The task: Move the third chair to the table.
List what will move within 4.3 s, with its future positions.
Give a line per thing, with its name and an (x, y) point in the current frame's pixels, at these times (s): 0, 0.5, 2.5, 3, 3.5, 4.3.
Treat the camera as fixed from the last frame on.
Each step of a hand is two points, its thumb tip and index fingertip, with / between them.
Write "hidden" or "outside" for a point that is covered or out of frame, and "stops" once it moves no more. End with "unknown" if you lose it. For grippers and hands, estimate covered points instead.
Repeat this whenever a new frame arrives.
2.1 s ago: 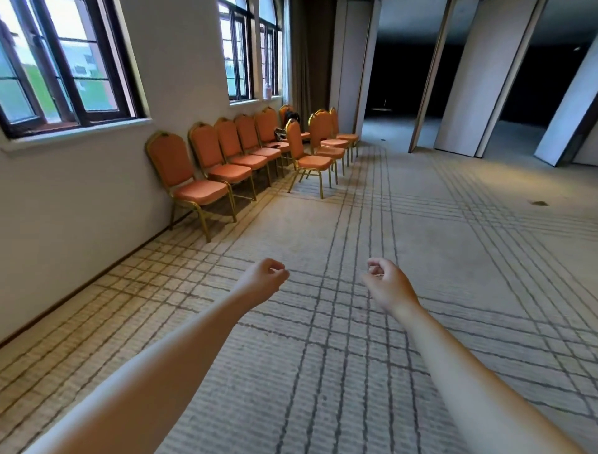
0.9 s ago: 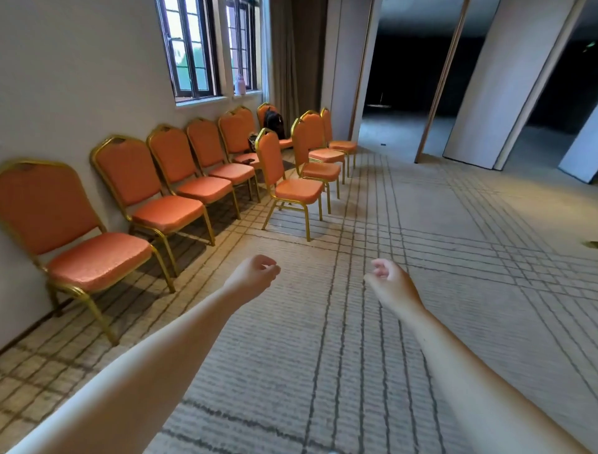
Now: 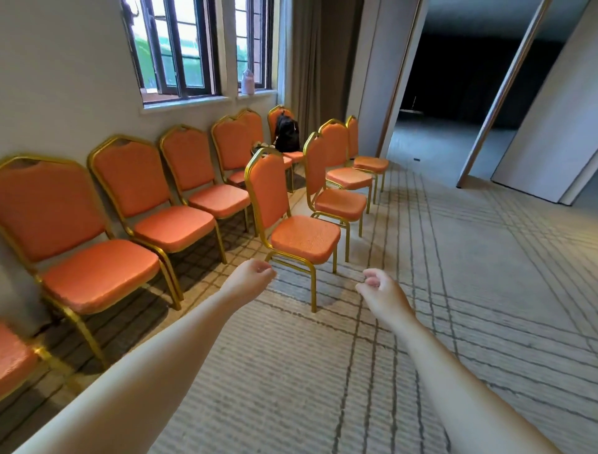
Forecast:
orange banquet chair with gold frame: (294, 234) (294, 234) (297, 232) (299, 233) (299, 234) (317, 194)
left hand: (275, 269)/(275, 271) (293, 196)/(291, 200) (284, 218)/(280, 224) (285, 217)/(281, 226) (282, 217)/(279, 229) (316, 177)/(311, 190)
right hand: (357, 282)/(361, 270) (333, 206)/(337, 205) (325, 227)/(335, 236) (326, 229)/(329, 239) (326, 231)/(328, 237) (349, 198)/(351, 208)

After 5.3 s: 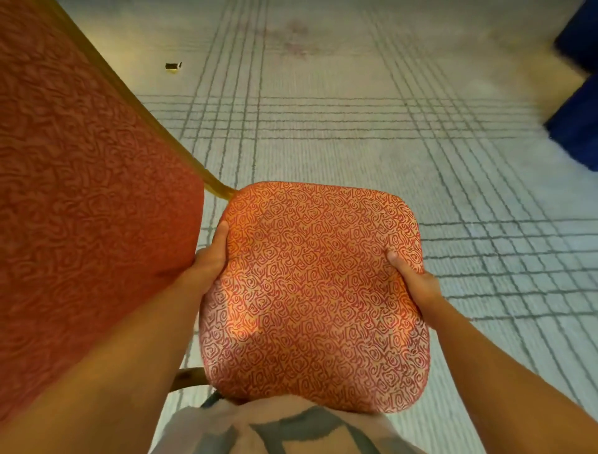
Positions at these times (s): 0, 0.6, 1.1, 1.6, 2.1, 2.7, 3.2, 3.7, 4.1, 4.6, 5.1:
orange banquet chair with gold frame: (276, 290) (375, 198) (470, 184) (580, 162) outside outside outside outside outside outside outside
left hand: (225, 220)/(222, 251) (364, 133)/(343, 167) (471, 128)/(436, 161) (588, 110)/(545, 137) outside outside outside outside outside outside outside
right hand: (386, 254)/(393, 271) (486, 202)/(475, 234) (586, 198)/(571, 220) outside outside outside outside outside outside outside outside

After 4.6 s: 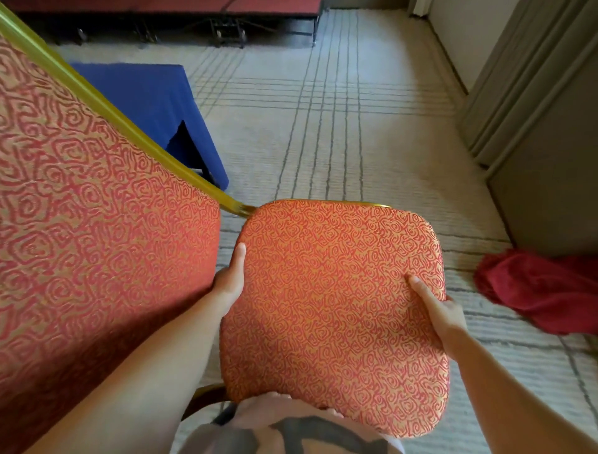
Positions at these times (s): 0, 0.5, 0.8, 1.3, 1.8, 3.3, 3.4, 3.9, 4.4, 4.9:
orange banquet chair with gold frame: (294, 304) (301, 160) (309, 111) (299, 76) (278, 33) outside outside outside (91, 2) (63, 16)
left hand: (245, 244)/(245, 269) (266, 110)/(265, 148) (276, 80)/(274, 109) (273, 53)/(273, 77) (256, 13)/(256, 38) outside/(170, 8) outside/(162, 8) outside/(132, 8) (68, 0)/(83, 24) (58, 13)/(74, 32)
right hand: (412, 276)/(413, 292) (378, 128)/(386, 151) (373, 67)/(381, 102) (350, 56)/(356, 70) (319, 13)/(323, 22) outside outside outside outside (23, 0)/(25, 9)

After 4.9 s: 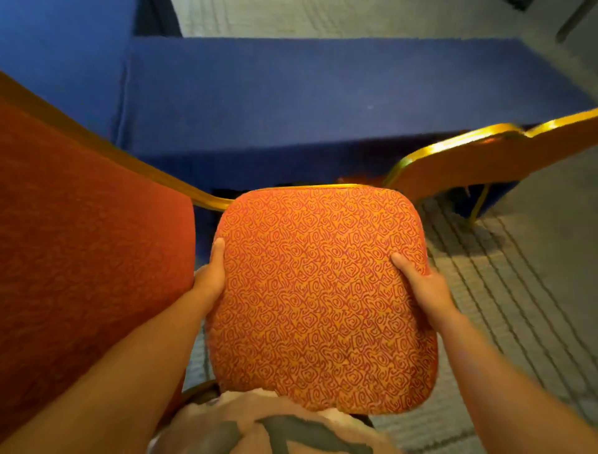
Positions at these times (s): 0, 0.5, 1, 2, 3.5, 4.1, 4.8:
orange banquet chair with gold frame: (280, 294) (282, 315) (366, 412) (353, 383) (302, 364) (307, 371) (307, 371)
left hand: (219, 235)/(226, 267) (198, 343)/(225, 361) outside outside (292, 420)/(306, 436) (315, 395)/(322, 399) (365, 421)/(379, 423)
right hand: (393, 255)/(398, 260) (314, 207)/(322, 210) (326, 292)/(329, 281) (309, 299)/(312, 289) (275, 304)/(274, 289) (325, 329)/(312, 312) (375, 344)/(349, 325)

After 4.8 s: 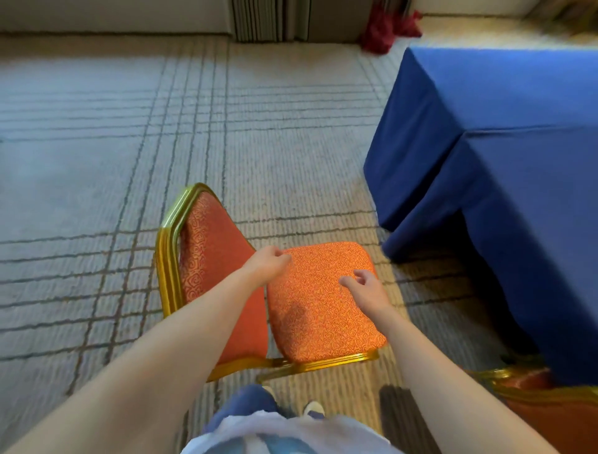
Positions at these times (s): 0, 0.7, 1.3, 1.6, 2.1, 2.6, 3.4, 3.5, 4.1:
orange banquet chair with gold frame: (299, 304) (299, 304) (299, 304) (299, 304) (292, 301) (296, 298) (375, 280) (387, 279) (414, 269)
left hand: (289, 256)/(285, 269) (240, 221)/(239, 221) (248, 235)/(244, 234) (241, 238)/(242, 237) (242, 241)/(245, 237) (249, 243)/(241, 233) (345, 225)/(328, 218) (359, 225)/(340, 219) (392, 210)/(376, 206)
right hand: (339, 279)/(351, 272) (274, 273)/(294, 278) (253, 290)/(271, 307) (249, 315)/(253, 324) (246, 335)/(242, 349) (257, 330)/(243, 344) (366, 317)/(355, 329) (383, 315)/(372, 329) (414, 302)/(394, 319)

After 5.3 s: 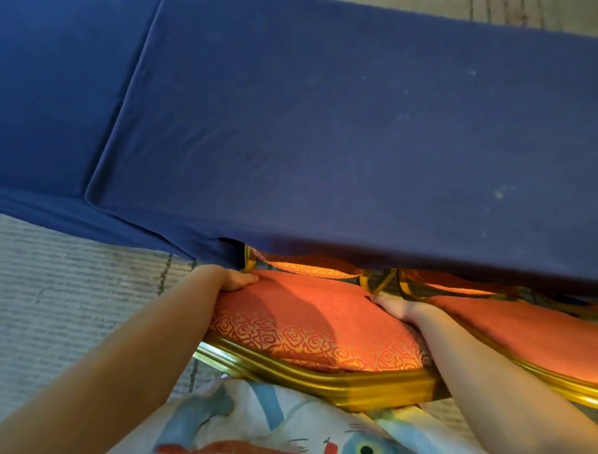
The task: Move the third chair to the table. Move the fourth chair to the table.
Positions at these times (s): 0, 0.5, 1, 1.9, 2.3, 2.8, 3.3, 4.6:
orange banquet chair with gold frame: (316, 309) (312, 304) (305, 307) (288, 426) outside outside hidden hidden
left hand: (259, 275)/(238, 268) (259, 265)/(238, 262) (269, 265)/(258, 272) (244, 380)/(245, 333) outside/(148, 453) outside unknown
right hand: (371, 293)/(378, 300) (358, 281)/(373, 286) (343, 280)/(350, 283) (351, 406)/(377, 350) outside/(278, 414) outside unknown

